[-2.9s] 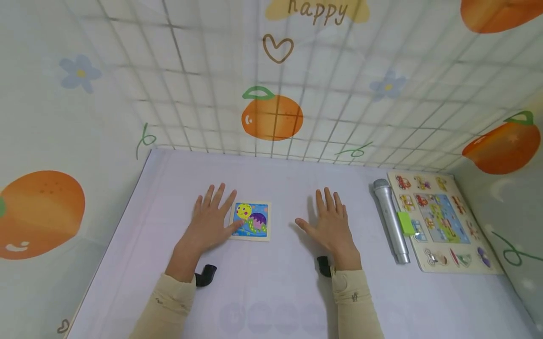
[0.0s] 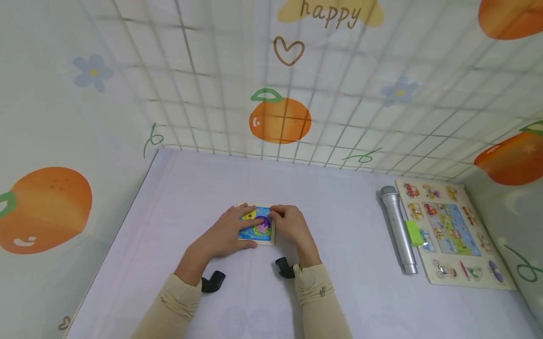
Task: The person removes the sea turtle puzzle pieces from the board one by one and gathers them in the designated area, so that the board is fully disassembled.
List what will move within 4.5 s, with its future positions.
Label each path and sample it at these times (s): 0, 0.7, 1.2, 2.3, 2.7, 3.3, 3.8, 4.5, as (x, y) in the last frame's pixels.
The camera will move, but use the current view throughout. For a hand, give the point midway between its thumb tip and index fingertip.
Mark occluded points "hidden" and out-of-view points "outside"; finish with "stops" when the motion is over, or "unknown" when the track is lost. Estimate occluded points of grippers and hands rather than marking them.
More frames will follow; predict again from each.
blue and purple corner puzzle piece: (266, 213) (266, 213) (266, 213) (268, 212) (267, 211) (267, 212) (272, 207) (293, 203)
right hand: (269, 210) (269, 211) (269, 210) (270, 209) (267, 209) (268, 216) (275, 212) (295, 208)

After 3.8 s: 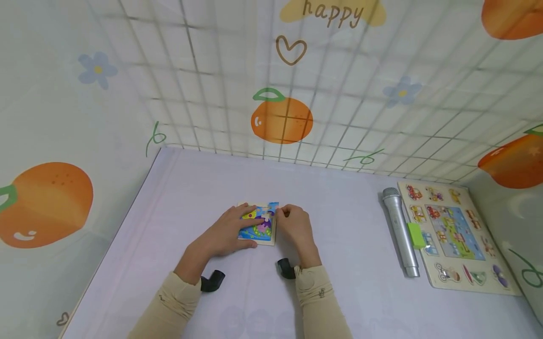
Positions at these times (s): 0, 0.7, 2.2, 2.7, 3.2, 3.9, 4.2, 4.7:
blue and purple corner puzzle piece: (273, 207) (294, 203) (336, 204) stops
right hand: (276, 213) (296, 209) (341, 210) (344, 211) (343, 211) (345, 210) (344, 210) (338, 209)

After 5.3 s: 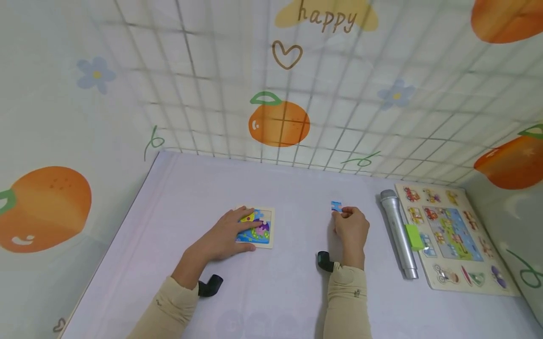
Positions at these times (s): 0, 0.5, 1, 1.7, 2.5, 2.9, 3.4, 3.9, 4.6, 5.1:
yellow and blue edge puzzle piece: (256, 215) (256, 215) (256, 215) (256, 215) (256, 215) (255, 215) (254, 214) (260, 212) (275, 209) (290, 207)
right hand: (337, 211) (333, 207) (309, 206) (266, 212) (260, 216) (261, 214) (259, 214) (267, 211) (282, 208) (296, 205)

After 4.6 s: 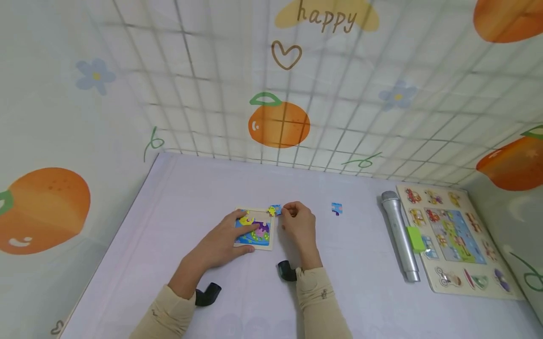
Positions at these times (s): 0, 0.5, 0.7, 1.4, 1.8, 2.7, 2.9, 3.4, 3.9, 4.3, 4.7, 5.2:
yellow and blue edge puzzle piece: (275, 210) (290, 209) (295, 207) (312, 206) stops
right hand: (282, 209) (296, 207) (302, 206) (320, 206) (321, 206) (314, 206) (315, 205) (316, 206) (307, 201) (281, 203) (256, 211) (248, 218)

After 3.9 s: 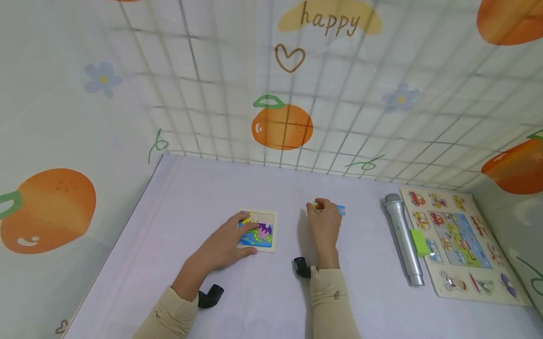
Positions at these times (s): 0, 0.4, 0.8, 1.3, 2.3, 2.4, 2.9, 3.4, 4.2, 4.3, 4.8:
right hand: (310, 203) (284, 205) (258, 213) (251, 220) stops

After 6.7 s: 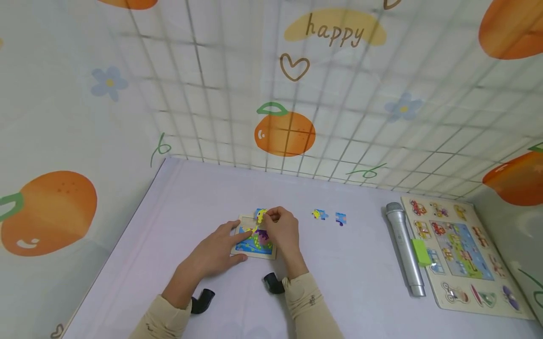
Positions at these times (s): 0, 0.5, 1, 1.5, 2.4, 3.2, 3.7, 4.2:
blue and yellow corner puzzle piece: (260, 215) (279, 210) (291, 208) stops
right hand: (264, 215) (283, 211) (293, 209) (297, 209) (293, 213) (293, 212) (278, 218) (271, 227)

